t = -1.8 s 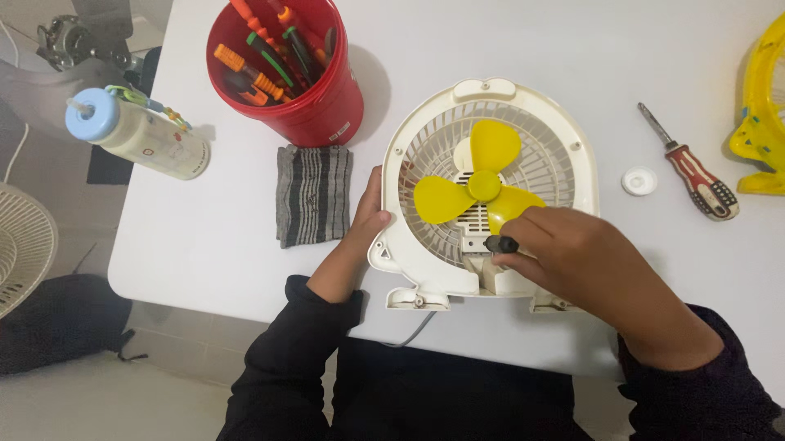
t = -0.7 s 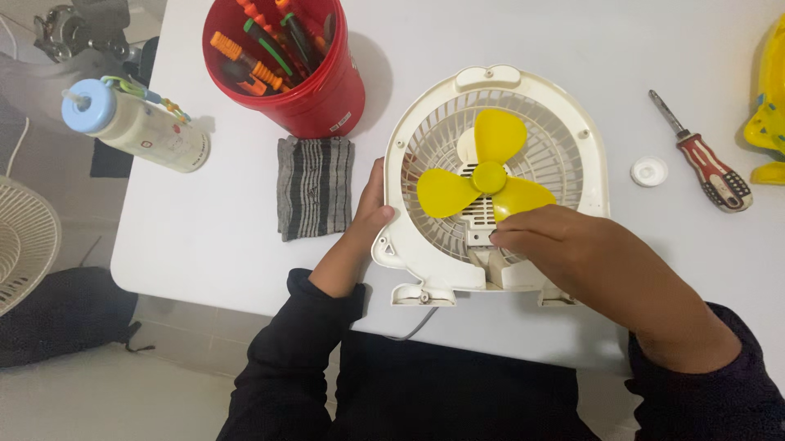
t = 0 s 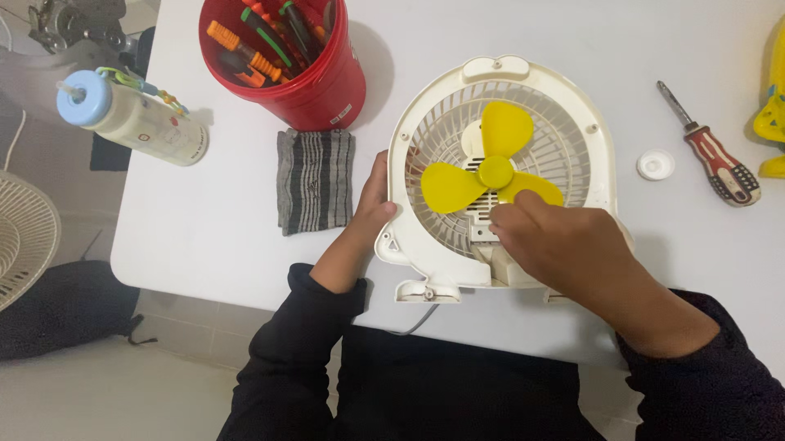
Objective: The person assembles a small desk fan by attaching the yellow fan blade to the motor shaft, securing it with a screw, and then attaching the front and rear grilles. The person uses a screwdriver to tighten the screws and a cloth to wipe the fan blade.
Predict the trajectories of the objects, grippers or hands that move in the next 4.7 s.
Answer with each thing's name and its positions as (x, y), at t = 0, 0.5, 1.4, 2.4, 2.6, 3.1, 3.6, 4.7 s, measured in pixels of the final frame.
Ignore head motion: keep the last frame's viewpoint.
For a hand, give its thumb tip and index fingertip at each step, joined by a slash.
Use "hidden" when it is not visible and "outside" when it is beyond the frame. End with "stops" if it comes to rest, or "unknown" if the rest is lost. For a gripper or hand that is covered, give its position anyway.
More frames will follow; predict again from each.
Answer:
right hand: (500, 231)/(510, 223) (531, 257)/(500, 232) (534, 255)/(489, 235) (495, 248)/(518, 232) (488, 246)/(515, 229) (507, 259)/(526, 226) (499, 250)/(511, 224) (501, 249)/(476, 226)

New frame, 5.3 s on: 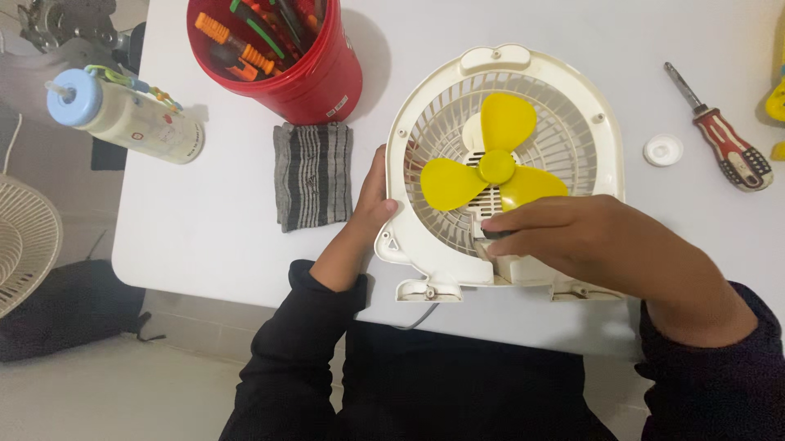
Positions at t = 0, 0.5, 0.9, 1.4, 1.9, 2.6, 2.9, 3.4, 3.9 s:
right hand: (523, 254)/(495, 249) (508, 259)/(493, 231) (505, 264)/(494, 241) (509, 261)/(498, 233) (506, 260)/(495, 228) (516, 259)/(495, 232) (513, 263)/(496, 226) (520, 252)/(497, 236) (517, 253)/(491, 238)

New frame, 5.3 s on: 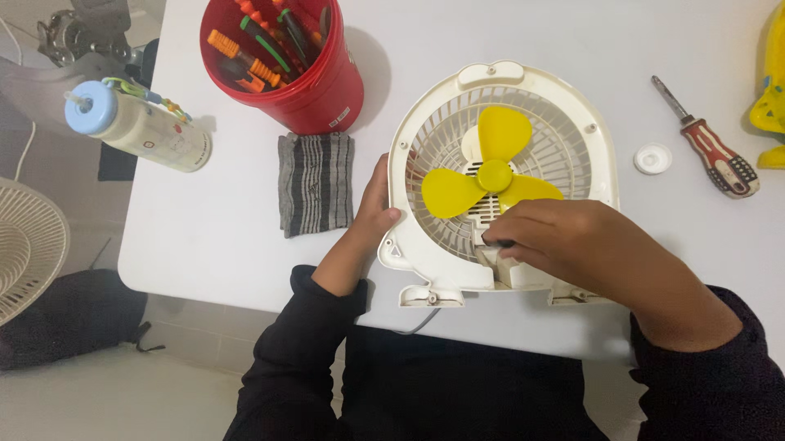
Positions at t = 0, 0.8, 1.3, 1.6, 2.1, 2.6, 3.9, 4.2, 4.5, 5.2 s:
black and yellow screwdriver: (493, 240) (498, 242) (493, 242) (491, 243) (490, 249) (487, 248) hidden hidden hidden (470, 244)
right hand: (502, 259)/(494, 237) (503, 271)/(482, 230) (499, 268)/(490, 234) (492, 265)/(492, 236) (497, 270)/(496, 245) (507, 269)/(490, 242) (493, 262)/(499, 242) (506, 244)/(490, 247) (502, 235)/(502, 244) (476, 262)/(488, 242)

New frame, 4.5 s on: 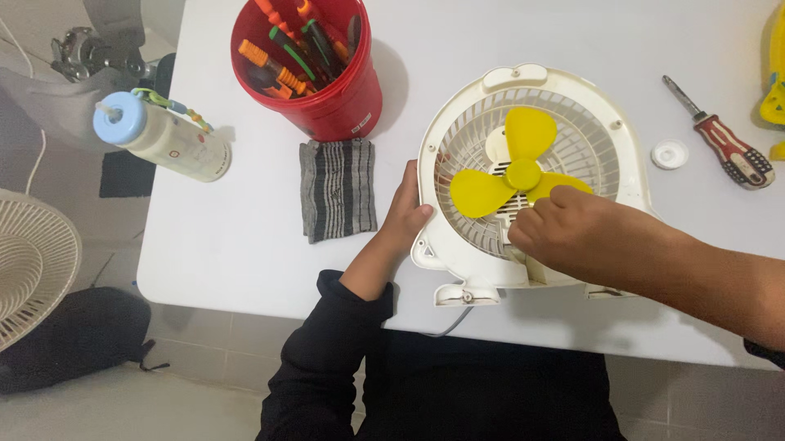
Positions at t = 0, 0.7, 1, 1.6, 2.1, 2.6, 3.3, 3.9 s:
white desk fan with yellow blades: (525, 179) (529, 183) (523, 177) (525, 181) (513, 179) (512, 232) (527, 231) (529, 199)
black and yellow screwdriver: hidden (516, 239) (524, 238) (542, 236) (560, 233) (653, 223) (548, 136) (675, 62)
left hand: (433, 205)/(440, 161) (432, 206)/(439, 161) (434, 209)/(438, 159) (429, 209)/(437, 163) (446, 244)/(424, 194) (468, 362)/(433, 288) (531, 413)/(576, 345) (588, 392)/(605, 302)
right hand: (549, 228)/(551, 236) (522, 256)/(535, 236) (550, 241)/(530, 236) (543, 242)/(541, 239) (590, 246)/(582, 221) (674, 234)/(677, 218) (570, 145)/(567, 131) (660, 109)/(665, 66)

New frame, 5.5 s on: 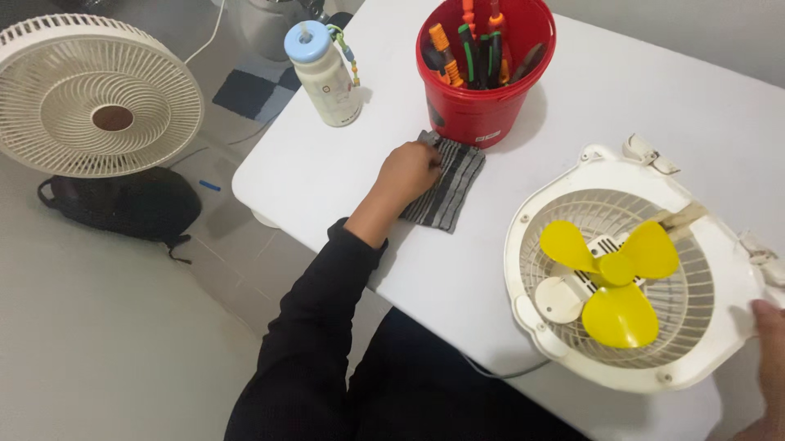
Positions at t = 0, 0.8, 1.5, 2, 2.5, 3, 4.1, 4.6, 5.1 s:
white desk fan with yellow blades: (618, 269) (616, 276) (630, 277) (623, 278) (622, 277) (623, 277) (609, 280) (606, 294) (604, 292)
black and yellow screwdriver: hidden (779, 329) (773, 328) (770, 329) (765, 330) (766, 328) (782, 347) (780, 354) (773, 349)
small metal screw: hidden (568, 306) hidden hidden hidden hidden (547, 328) stops
left hand: (435, 168)/(435, 163) (577, 307)/(585, 299) (587, 314)/(585, 311) (589, 318)/(581, 314) (584, 313)/(577, 309) (584, 314)/(576, 311) unknown
right hand: (742, 310)/(760, 322) (743, 297)/(773, 326) (731, 297)/(773, 326) (727, 299)/(767, 325) (724, 299)/(764, 328) (724, 297)/(763, 325) (742, 310)/(775, 334) stops

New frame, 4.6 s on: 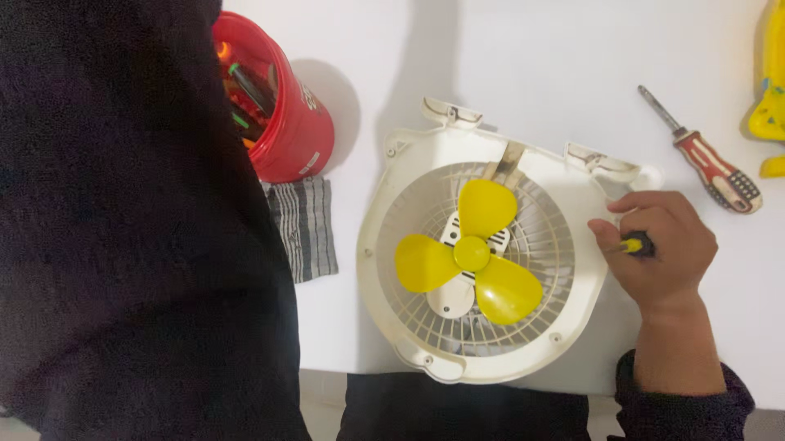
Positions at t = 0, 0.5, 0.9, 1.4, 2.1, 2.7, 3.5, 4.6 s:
black and yellow screwdriver: (633, 245) (625, 243) (634, 239) (631, 307) (485, 321) (446, 321) (443, 326) hidden
right hand: (593, 221)/(622, 232) (588, 220)/(618, 229) (592, 222)/(621, 234) (600, 279)/(649, 287) (481, 328)/(493, 282) (445, 337)/(443, 303) (441, 343)/(443, 311) (435, 359)/(403, 335)

